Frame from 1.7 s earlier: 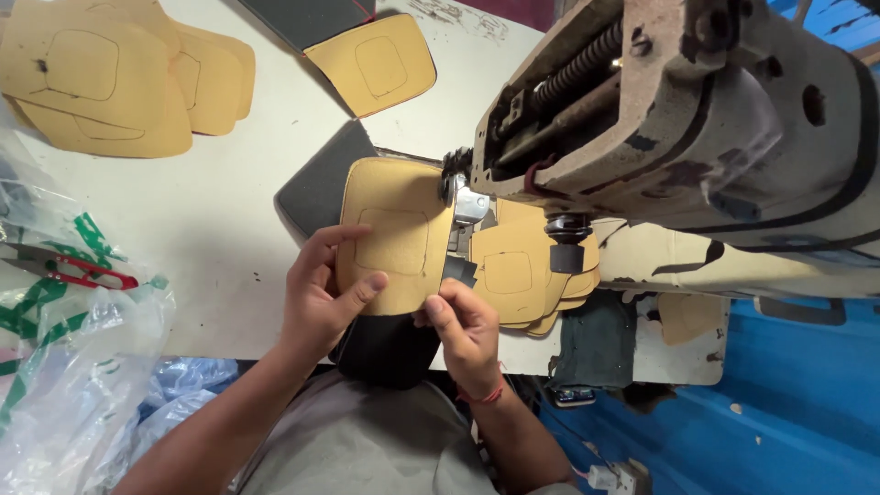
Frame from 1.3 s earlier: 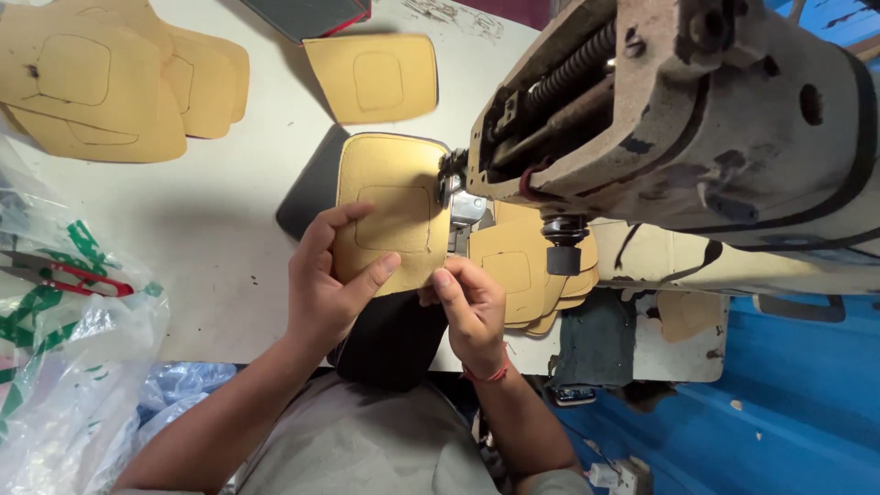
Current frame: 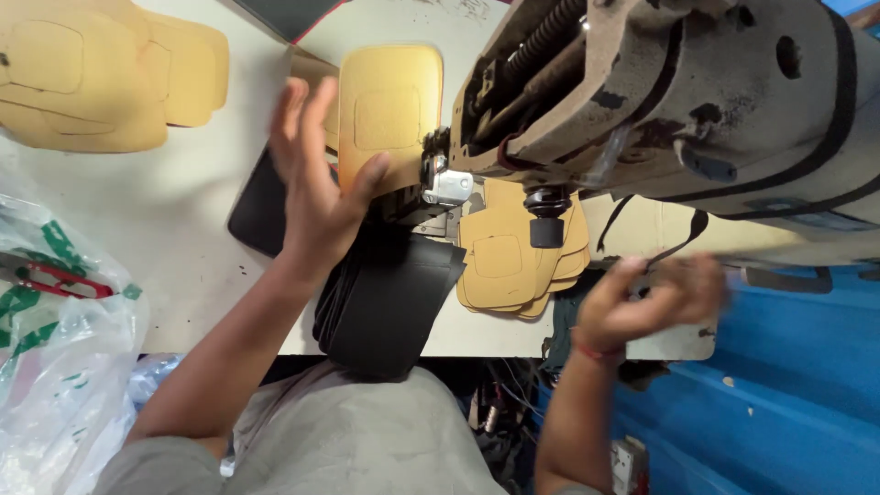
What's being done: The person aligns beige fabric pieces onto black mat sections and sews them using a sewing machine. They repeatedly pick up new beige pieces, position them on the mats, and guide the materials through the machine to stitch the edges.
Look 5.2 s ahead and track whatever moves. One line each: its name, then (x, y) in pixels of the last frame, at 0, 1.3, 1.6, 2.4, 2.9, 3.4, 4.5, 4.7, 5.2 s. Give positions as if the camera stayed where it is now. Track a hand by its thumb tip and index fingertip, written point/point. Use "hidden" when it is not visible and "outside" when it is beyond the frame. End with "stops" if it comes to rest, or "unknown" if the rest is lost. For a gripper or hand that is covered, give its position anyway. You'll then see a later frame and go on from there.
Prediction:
beige fabric piece with black backing: (389, 117) (392, 144) stops
beige fabric piece: hidden hidden hidden hidden hidden (492, 267) (384, 304) (380, 307) (372, 295)
black mat section: hidden (402, 322) (401, 322) (395, 324) (397, 324) (395, 324) (439, 266) (435, 261) hidden
left hand: (386, 165)/(337, 100) (375, 354)/(381, 325) (385, 333)/(377, 318) (382, 316)/(380, 307) (382, 316)/(380, 309) (382, 316)/(379, 309) (332, 276)/(374, 267) (360, 290)/(373, 266) (355, 278)/(359, 259)
right hand: (637, 260)/(655, 255) (504, 282)/(509, 274) (490, 277)/(503, 262) (476, 257)/(495, 242) (475, 269)/(486, 266) (494, 270)/(496, 251) (419, 332)/(426, 312) (418, 333)/(428, 312) (428, 309)/(429, 292)

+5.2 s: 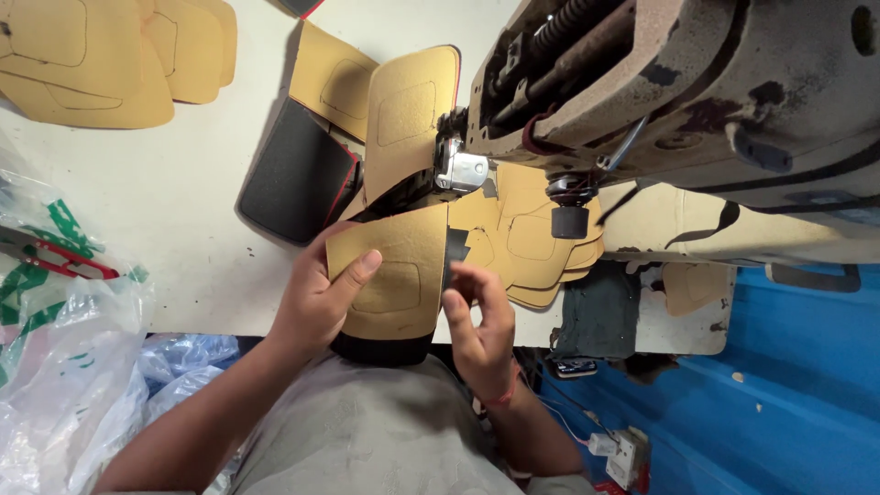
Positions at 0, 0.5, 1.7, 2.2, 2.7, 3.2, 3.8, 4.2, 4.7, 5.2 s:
beige fabric piece: (389, 274) (392, 246) (390, 218) (395, 200) (400, 148) (391, 99) (378, 174) (384, 147) (381, 122) (382, 172)
left hand: (372, 256)/(377, 237) (380, 217)/(382, 204) (366, 244)/(378, 210) (375, 234)/(386, 207) (390, 183)/(403, 171) (390, 135)/(402, 122) (404, 205)/(407, 226) (417, 173)/(419, 173) (386, 151)/(405, 154) (404, 208)/(430, 225)
right hand: (446, 290)/(447, 273) (455, 254)/(447, 259) (435, 288)/(432, 289) (441, 272)/(425, 282) (453, 223)/(436, 239) (390, 292)/(389, 290) (409, 291)/(404, 291) (407, 287)/(403, 288) (404, 288)/(401, 287) (419, 287)/(419, 291)

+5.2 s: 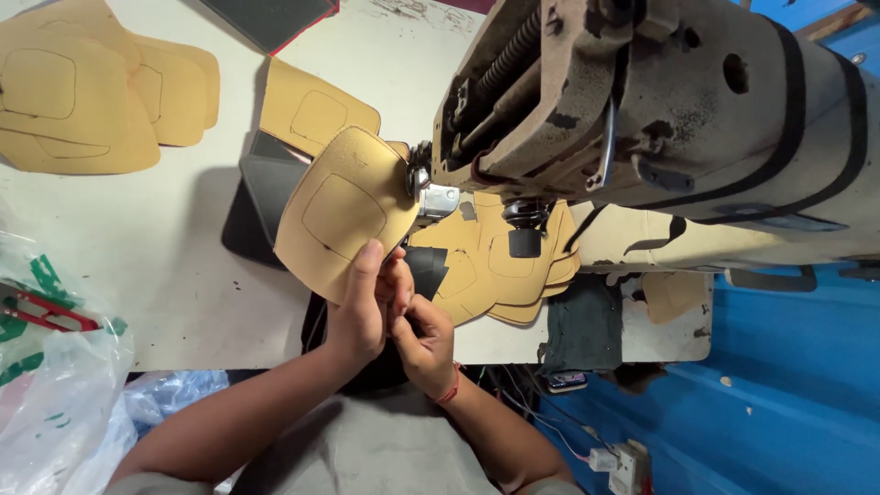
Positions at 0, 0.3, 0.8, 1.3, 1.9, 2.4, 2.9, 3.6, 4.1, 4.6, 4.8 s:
beige fabric piece: (345, 214) (350, 226) (356, 232) (363, 238) (366, 202) (361, 149) (355, 131) (357, 143) stops
beige fabric piece with red reverse: hidden hidden hidden hidden hidden hidden hidden (493, 258) (483, 279) (481, 280) (542, 381)
left hand: (371, 246)/(398, 259) (377, 251)/(409, 262) (408, 331)/(419, 328) (341, 269)/(328, 240) (365, 242)/(341, 205) (367, 189)/(340, 146) (362, 171)/(334, 125) (389, 313)/(373, 261) (381, 321)/(360, 283) (379, 320)/(376, 310) (369, 294)/(375, 278)
right hand: (393, 318)/(393, 322) (410, 311)/(409, 316) (438, 306)/(424, 302) (393, 307)/(385, 300) (421, 265)/(404, 277) (678, 279)/(697, 273) (700, 270)/(728, 266) (440, 295)/(479, 253) (501, 280)/(500, 266) (512, 313)/(520, 282) (519, 341)/(514, 306)

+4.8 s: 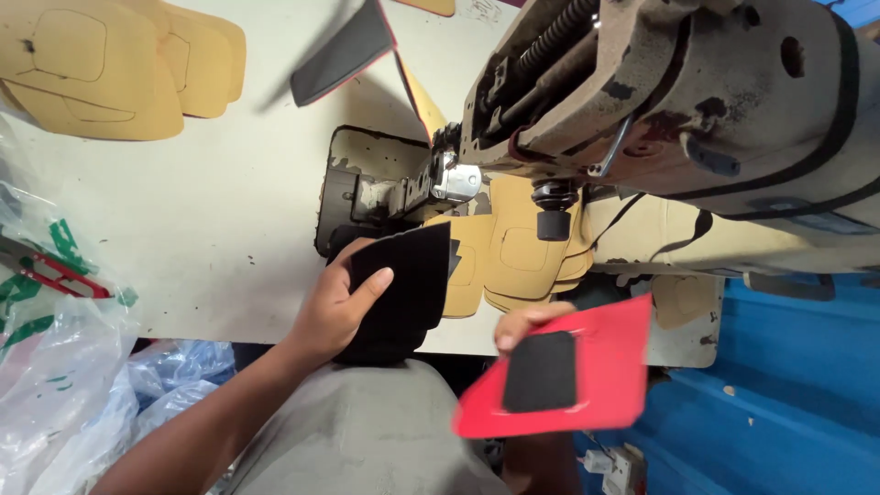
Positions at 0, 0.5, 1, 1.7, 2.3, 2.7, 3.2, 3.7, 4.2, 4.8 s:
beige fabric piece with red reverse: (557, 371) (397, 284) (388, 278) (385, 252) (387, 239) (387, 240) (387, 216) (392, 154) (373, 155) (375, 192)
black mat section: (400, 282) (447, 239) hidden hidden hidden hidden hidden hidden hidden hidden
left hand: (388, 273)/(393, 258) (341, 242)/(384, 240) (375, 258)/(382, 244) (376, 218)/(378, 207) (376, 206)/(381, 191) (373, 268)/(377, 237) (374, 252)/(383, 233) (383, 184)/(396, 166) (376, 176)/(382, 172) (403, 214)/(396, 204)
right hand: (537, 330)/(534, 294) (440, 310)/(451, 289) (435, 307)/(447, 288) (571, 279)/(592, 267) (646, 279)/(655, 262) (437, 300)/(422, 295) (433, 283)/(416, 286) (441, 225)/(426, 231) (392, 300)/(389, 297) (405, 306)/(403, 305)

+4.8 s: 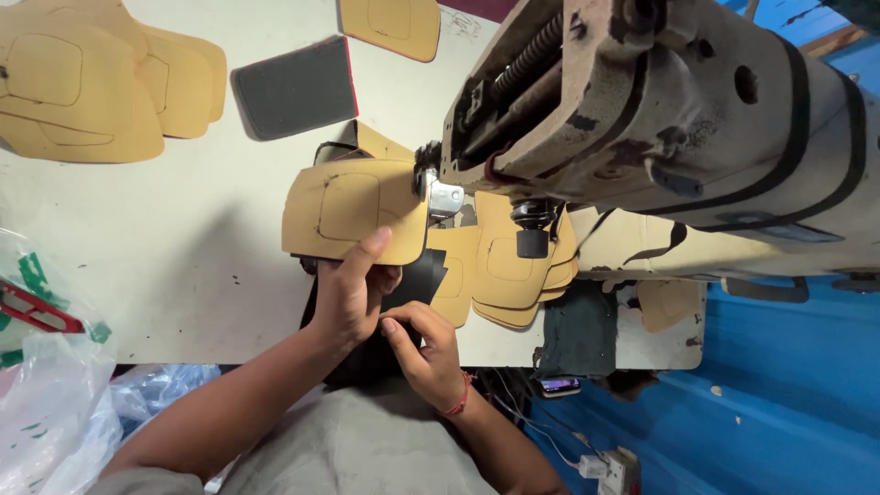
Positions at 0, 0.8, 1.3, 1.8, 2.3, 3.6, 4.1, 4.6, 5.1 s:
beige fabric piece with red reverse: (355, 210) (362, 191) (368, 202) (366, 213) (367, 222) (375, 133) (373, 129) (383, 132) (383, 132)
left hand: (382, 233)/(375, 222) (360, 208)/(394, 222) (387, 238)/(427, 253) (350, 221)/(333, 197) (351, 241)/(332, 218) (364, 167)/(338, 115) (361, 161)/(345, 106) (375, 279)/(356, 228) (374, 318)/(361, 259)
right hand: (389, 322)/(386, 321) (397, 318)/(396, 317) (411, 310)/(402, 303) (377, 296)/(382, 282) (403, 290)/(400, 300) (578, 276)/(605, 270) (671, 272)/(690, 270) (435, 278)/(478, 208) (473, 287)/(476, 280)

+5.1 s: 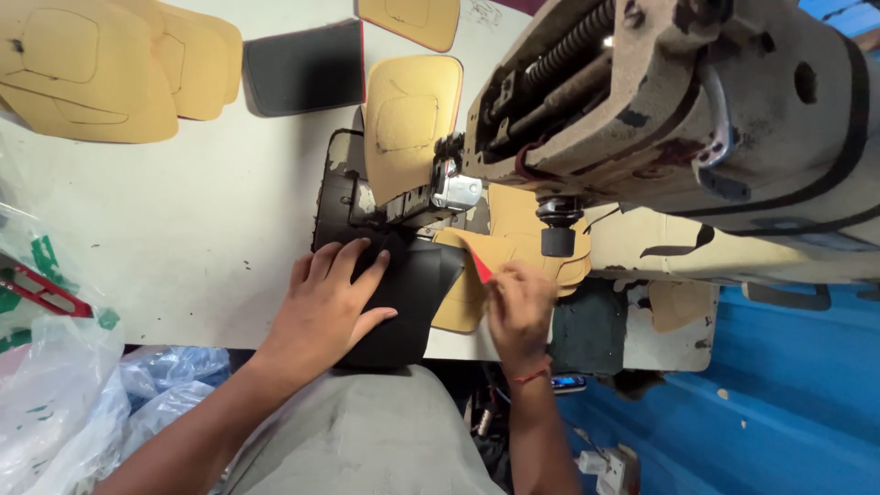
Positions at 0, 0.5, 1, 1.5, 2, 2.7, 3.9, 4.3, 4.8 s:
beige fabric piece with red reverse: (461, 289) (461, 289) (466, 283) (481, 277) (502, 283) (405, 294) (384, 300) (385, 292) (390, 279)
black mat section: (399, 300) (398, 302) (409, 297) (408, 300) (399, 309) (346, 296) hidden hidden hidden
left hand: (391, 314)/(380, 254) (389, 316)/(369, 262) (383, 332)/(387, 308) (392, 322)/(389, 300) (387, 316)/(381, 292) (349, 262)/(383, 251) (363, 262)/(376, 249) (367, 252)/(382, 239) (373, 232)/(380, 223)
right hand: (491, 285)/(496, 279) (487, 279)/(491, 255) (455, 284)/(478, 245) (483, 296)/(492, 256) (501, 275)/(507, 261) (434, 321)/(450, 292) (434, 290)/(429, 294) (434, 280)/(432, 300) (453, 266)/(445, 270)

